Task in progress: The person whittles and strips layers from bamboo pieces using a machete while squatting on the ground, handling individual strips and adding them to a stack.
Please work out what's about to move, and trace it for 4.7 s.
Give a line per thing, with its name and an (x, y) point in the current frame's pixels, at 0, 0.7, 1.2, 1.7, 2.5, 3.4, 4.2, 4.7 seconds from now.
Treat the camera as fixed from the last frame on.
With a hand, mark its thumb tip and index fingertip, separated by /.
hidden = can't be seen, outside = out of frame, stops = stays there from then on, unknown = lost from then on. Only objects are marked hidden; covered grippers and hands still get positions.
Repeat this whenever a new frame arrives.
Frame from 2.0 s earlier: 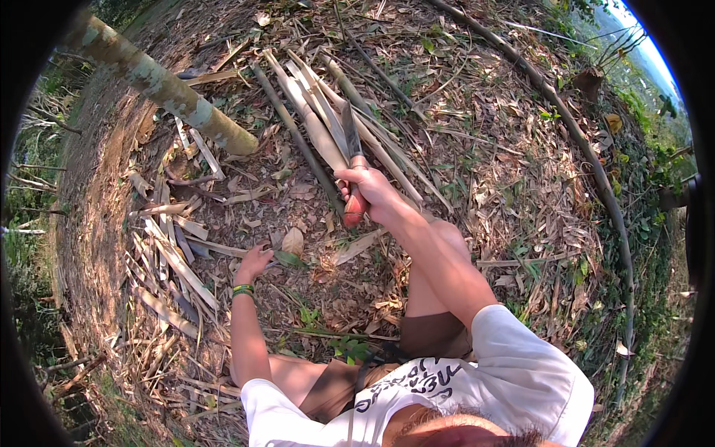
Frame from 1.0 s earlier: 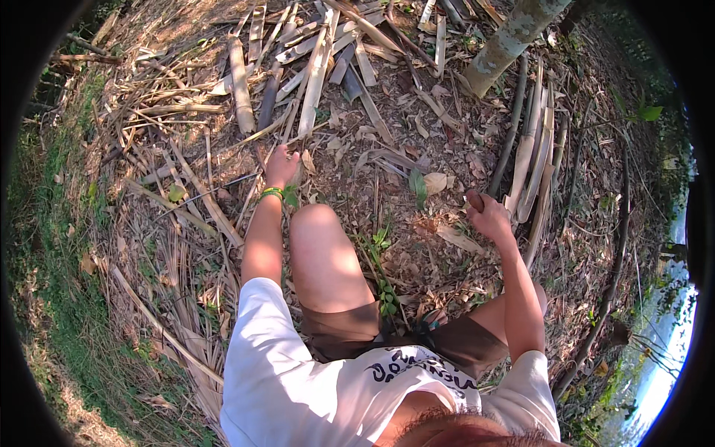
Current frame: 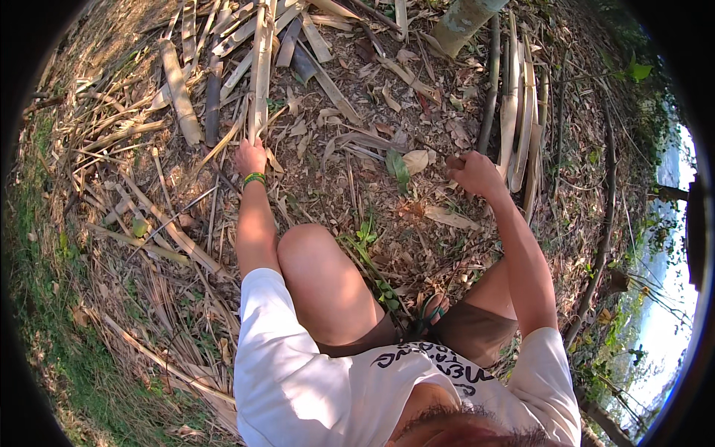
machete with a reddish wooden handle: (445, 158) (446, 163) (448, 186) (442, 172) (448, 160) (443, 169) (535, 194) (607, 196)
long narrow tan bamboo strip: (257, 61) (427, 84) (533, 107) (525, 122) (525, 122) (525, 122) hidden hidden
bamboo slat with gray-brown skin and pale inside: (265, 67) (265, 67) (265, 67) (265, 67) (265, 67) (375, 152) (482, 111) (496, 136)
left hand: (256, 137)/(244, 142) (341, 142)/(324, 146) (541, 134)/(527, 143) (385, 133)/(371, 112) (270, 119)/(251, 111) (298, 157)/(288, 166) (509, 103)/(493, 75) (515, 150)/(513, 122)
right hand: (451, 171)/(456, 167) (451, 186)/(448, 183) (446, 200)/(444, 195) (448, 190)/(449, 187) (453, 176)/(458, 176) (446, 188)/(450, 188) (524, 230)/(514, 234) (575, 277)/(559, 273)

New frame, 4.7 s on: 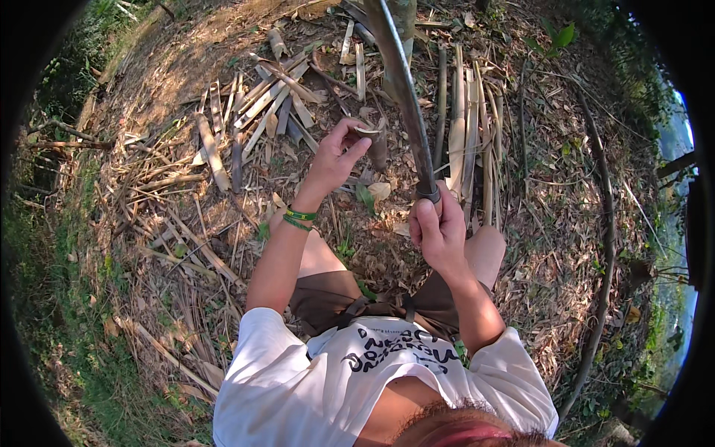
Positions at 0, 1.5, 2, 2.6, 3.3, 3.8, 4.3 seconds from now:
machete with a reddish wooden handle: (416, 134) (441, 165) (394, 181) (387, 176) (387, 188) (369, 199) (377, 186)
bamboo slat with gray-brown skin and pale inside: (373, 143) (384, 151) (365, 168) (366, 174) (369, 187) (348, 198) (370, 179)
left hand: (366, 144)/(363, 128) (435, 60)/(438, 25) (384, 73)/(395, 55) (364, 152)/(358, 132) (374, 177)/(366, 160) (349, 196)/(340, 183) (344, 195)/(336, 181)
right hand: (413, 198)/(416, 207) (447, 205)/(454, 234) (400, 203)/(408, 221) (383, 225)/(408, 231) (390, 227)/(406, 234) (393, 233)/(404, 232) (388, 229)/(404, 227)

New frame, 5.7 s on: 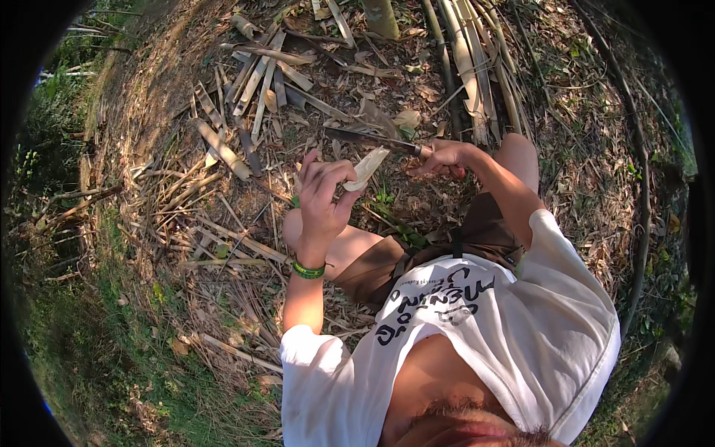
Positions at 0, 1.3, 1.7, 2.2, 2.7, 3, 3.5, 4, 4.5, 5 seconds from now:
machete with a reddish wooden handle: (397, 145) (419, 157) (422, 157) (418, 161) (434, 125) (404, 169) (371, 181) (391, 167) (421, 164) (418, 169)
bamboo slat with gray-brown skin and pale inside: (375, 117) (336, 137) (341, 141) (297, 159) (354, 144) (375, 165) (371, 165) (376, 158) (371, 156) (354, 158)
thin pale bamboo strip: (366, 169) (446, 83) stops
left hand: (360, 181)/(348, 175) (278, 137)/(275, 133) (284, 140)/(280, 134) (210, 163)/(216, 148) (267, 149)/(313, 138) (304, 206)/(337, 183) (311, 203)/(340, 187) (314, 189)/(343, 179) (293, 188)/(325, 180) (263, 182)/(300, 174)
right hand: (416, 172)/(429, 168) (421, 174)/(433, 178) (427, 178)/(435, 181) (421, 179)/(435, 187) (441, 154)/(445, 170) (423, 195)/(427, 211) (401, 195)/(411, 214) (405, 184)/(415, 198) (417, 176)/(426, 196) (423, 178)/(435, 198)

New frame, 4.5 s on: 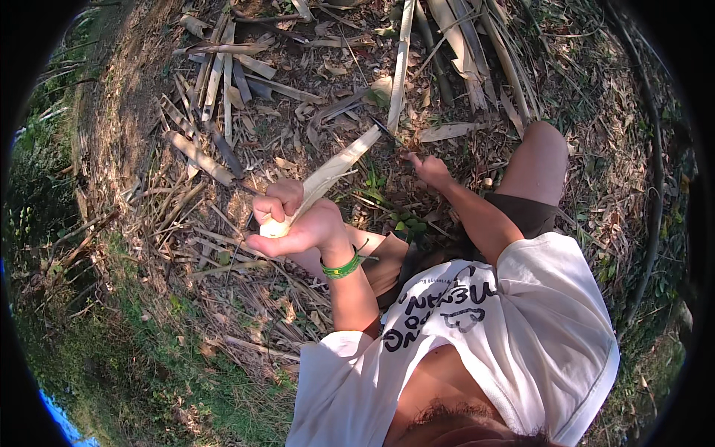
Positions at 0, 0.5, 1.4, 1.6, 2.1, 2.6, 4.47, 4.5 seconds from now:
machete with a reddish wooden handle: (399, 143) (396, 151) (521, 65) (521, 68) (518, 87) (530, 94) (377, 122) (378, 121)
bamboo slat with gray-brown skin and pale inside: (325, 177) (307, 181) (473, 23) stops
thin pale bamboo strip: (402, 65) (402, 65) (402, 65) (416, 49) (399, 44) (483, 13) (450, 1) (450, 1)
wide dark gray bamboo piece: (223, 149) (223, 149) (223, 149) (223, 149) (223, 149) (223, 149) (223, 149) (207, 156)
left hand: (241, 253)/(277, 224) (212, 251)/(249, 225) (416, 117)/(399, 99) (391, 127)/(368, 115) (381, 116)/(372, 116) (455, 46)/(458, 53) (246, 164)/(223, 178) (246, 164)/(225, 178)
right hand: (397, 159)/(412, 176) (404, 159)/(421, 178) (527, 77)/(516, 97) (529, 80)/(513, 98) (533, 98)/(514, 117) (537, 102)/(517, 117) (386, 126)/(395, 121) (387, 125)/(395, 121)

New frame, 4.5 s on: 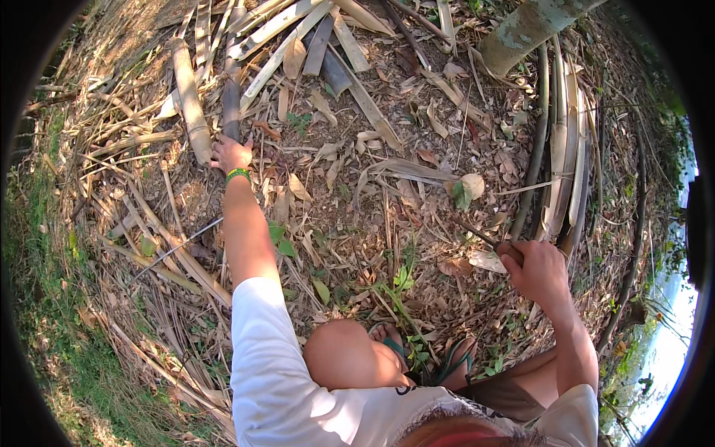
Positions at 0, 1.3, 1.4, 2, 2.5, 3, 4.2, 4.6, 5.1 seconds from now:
machete with a reddish wooden handle: (496, 244) (487, 253) (482, 255) (486, 255) (490, 257) (493, 255) hidden hidden hidden
wide dark gray bamboo piece: (231, 97) (521, 137) (559, 146) (578, 158) stops
wide tan bamboo piece: (368, 106) (368, 106) (368, 106) (368, 106) (368, 106) (356, 90) (616, 254) (614, 252) (593, 190)
left hand: (250, 140)/(214, 137) (484, 254)/(467, 244) (549, 241)/(533, 233) (552, 190)/(526, 170) (333, 136)/(303, 135) (382, 115)/(360, 113) (612, 311)/(609, 290) (614, 315)/(610, 303) (598, 248)/(580, 228)
right hand: (507, 260)/(514, 258) (476, 287)/(474, 283) (466, 291)/(464, 286) (474, 284)/(470, 282) (499, 277)/(495, 272) (503, 280)/(502, 275) (490, 260)/(493, 258) (482, 275)/(484, 265) (488, 278)/(492, 257)

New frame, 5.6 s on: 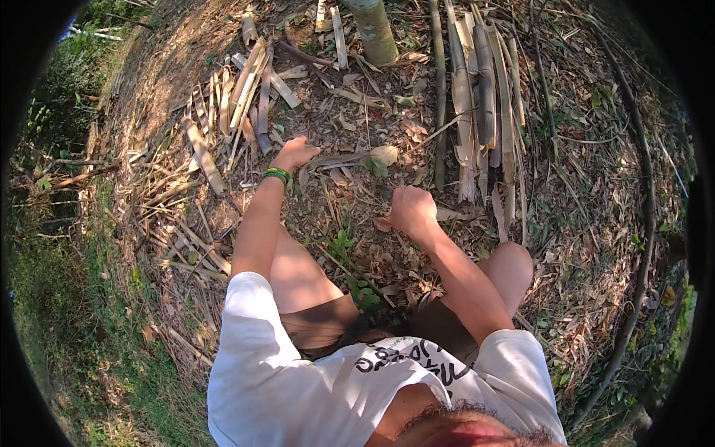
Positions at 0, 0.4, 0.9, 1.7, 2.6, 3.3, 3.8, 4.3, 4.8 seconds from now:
pair of long gray bamboo slats: (264, 106) (264, 106) (267, 97) (270, 100) (243, 158) (377, 79) (482, 92) (488, 78) (468, 96)
left hand: (318, 151)/(303, 139) (278, 145)/(264, 147) (275, 129)/(262, 126) (285, 137)/(259, 140) (242, 215)/(228, 219) (347, 157)/(336, 159) (466, 117)/(453, 123) (499, 125)/(463, 117) (363, 172)/(347, 157)
right hand: (390, 219)/(401, 209) (402, 207)/(408, 202) (395, 211)/(406, 202) (393, 211)/(402, 207) (403, 207)/(403, 207) (399, 223)/(398, 225) (406, 221)/(407, 224) (401, 215)/(399, 212) (407, 220)/(413, 223)

